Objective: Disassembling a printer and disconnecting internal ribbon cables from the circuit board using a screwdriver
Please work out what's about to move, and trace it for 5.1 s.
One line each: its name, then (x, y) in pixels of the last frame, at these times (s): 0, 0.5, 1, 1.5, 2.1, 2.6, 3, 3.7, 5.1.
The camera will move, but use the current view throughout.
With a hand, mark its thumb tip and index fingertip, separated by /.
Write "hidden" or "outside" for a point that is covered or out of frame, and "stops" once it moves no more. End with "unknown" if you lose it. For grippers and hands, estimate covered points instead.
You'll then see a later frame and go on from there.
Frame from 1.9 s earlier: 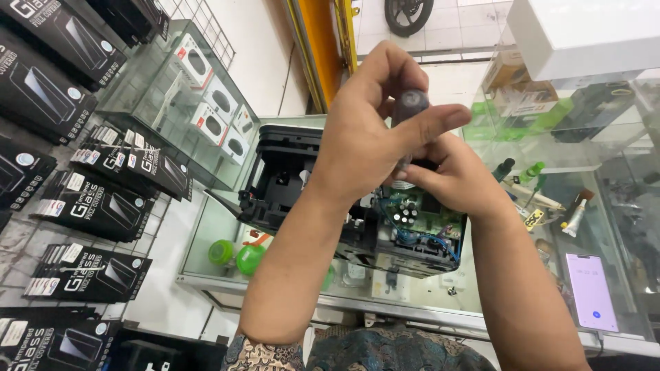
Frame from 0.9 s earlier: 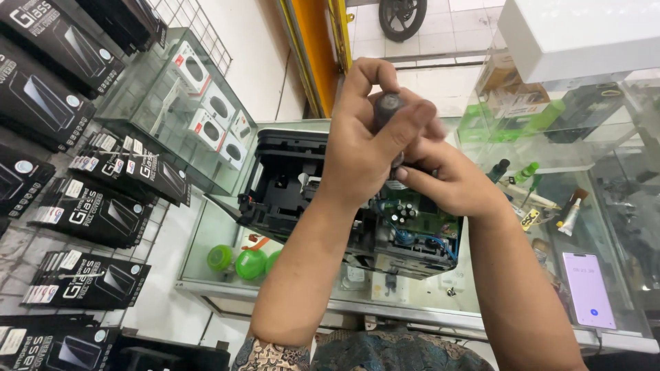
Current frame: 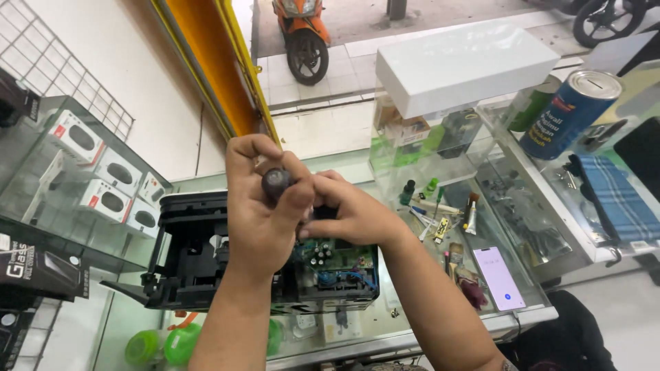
screwdriver with translucent dark handle: (279, 190) (265, 192) (290, 187) (284, 182) (266, 191) (274, 181) (290, 189) (199, 177) (206, 179)
left hand: (304, 184)/(276, 159) (285, 207)/(278, 134) (276, 187)/(320, 125) (273, 173)/(302, 145) (290, 188)/(267, 166) (277, 186)/(292, 123) (316, 196)/(304, 161) (185, 135)/(206, 151) (210, 145)/(213, 150)
right hand: (300, 236)/(302, 213) (309, 224)/(312, 211) (324, 213)/(349, 213) (317, 214)/(308, 205) (320, 217)/(323, 220) (313, 217)/(302, 203) (317, 211)/(303, 203) (307, 196)/(302, 193) (323, 239)/(306, 245)

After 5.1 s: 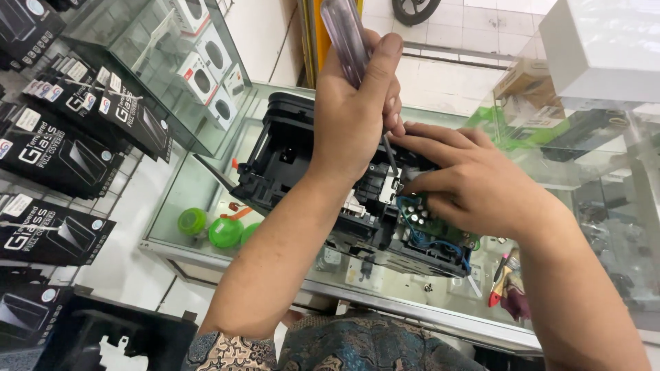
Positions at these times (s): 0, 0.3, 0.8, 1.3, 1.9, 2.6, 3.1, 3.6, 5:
screwdriver with translucent dark handle: (363, 85) (364, 89) (383, 95) (560, 159) (579, 186) (630, 220) outside (638, 212) (641, 234)
opened black printer with green circuit board: (356, 188) (356, 188) (366, 182) (365, 186) (373, 187) (377, 185) (360, 181) (375, 186) (380, 184)
left hand: (393, 42)/(381, 51) (390, 44)/(381, 53) (404, 42)/(395, 57) (539, 126)/(567, 178) (599, 169)/(560, 213) (647, 247)/(632, 195) outside (632, 220)/outside outside/(638, 199)
right hand: (433, 197)/(408, 196) (521, 184)/(504, 179) (473, 247)/(485, 242) (438, 275)/(476, 243) (435, 275)/(479, 242) (447, 255)/(477, 206) (431, 275)/(449, 234) (452, 287)/(465, 243) (461, 279)/(459, 239)

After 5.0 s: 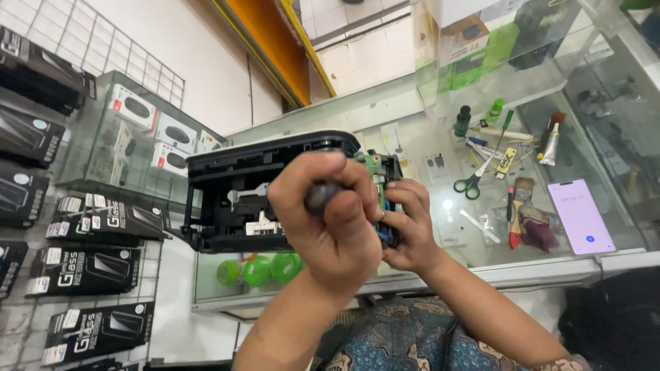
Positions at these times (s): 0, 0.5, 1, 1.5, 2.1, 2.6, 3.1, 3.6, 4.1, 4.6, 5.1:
screwdriver with translucent dark handle: (326, 200) (368, 193) (328, 162) (306, 158) (319, 176) (330, 203) (296, 206) (334, 203) (200, 249) (259, 319) (254, 315)
opened black printer with green circuit board: (292, 196) (297, 197) (287, 200) (288, 200) (286, 199) (287, 199) (282, 190) (279, 195) (282, 203) (293, 215) (299, 209)
left hand: (344, 202)/(333, 166) (428, 208)/(398, 210) (311, 182)/(368, 165) (311, 156)/(342, 161) (333, 154)/(337, 150) (334, 209)/(363, 182) (316, 183)/(288, 180) (369, 230)/(324, 173) (171, 192)/(161, 196) (249, 269)/(243, 265) (244, 263)/(260, 266)
right hand: (381, 252)/(376, 215) (393, 268)/(378, 200) (381, 217)/(380, 207) (379, 211)/(376, 209) (373, 214)/(381, 207) (392, 216)/(377, 192) (381, 227)/(367, 202) (381, 212)/(383, 204) (388, 225)/(371, 180) (396, 187)/(379, 175) (400, 179)/(384, 169)

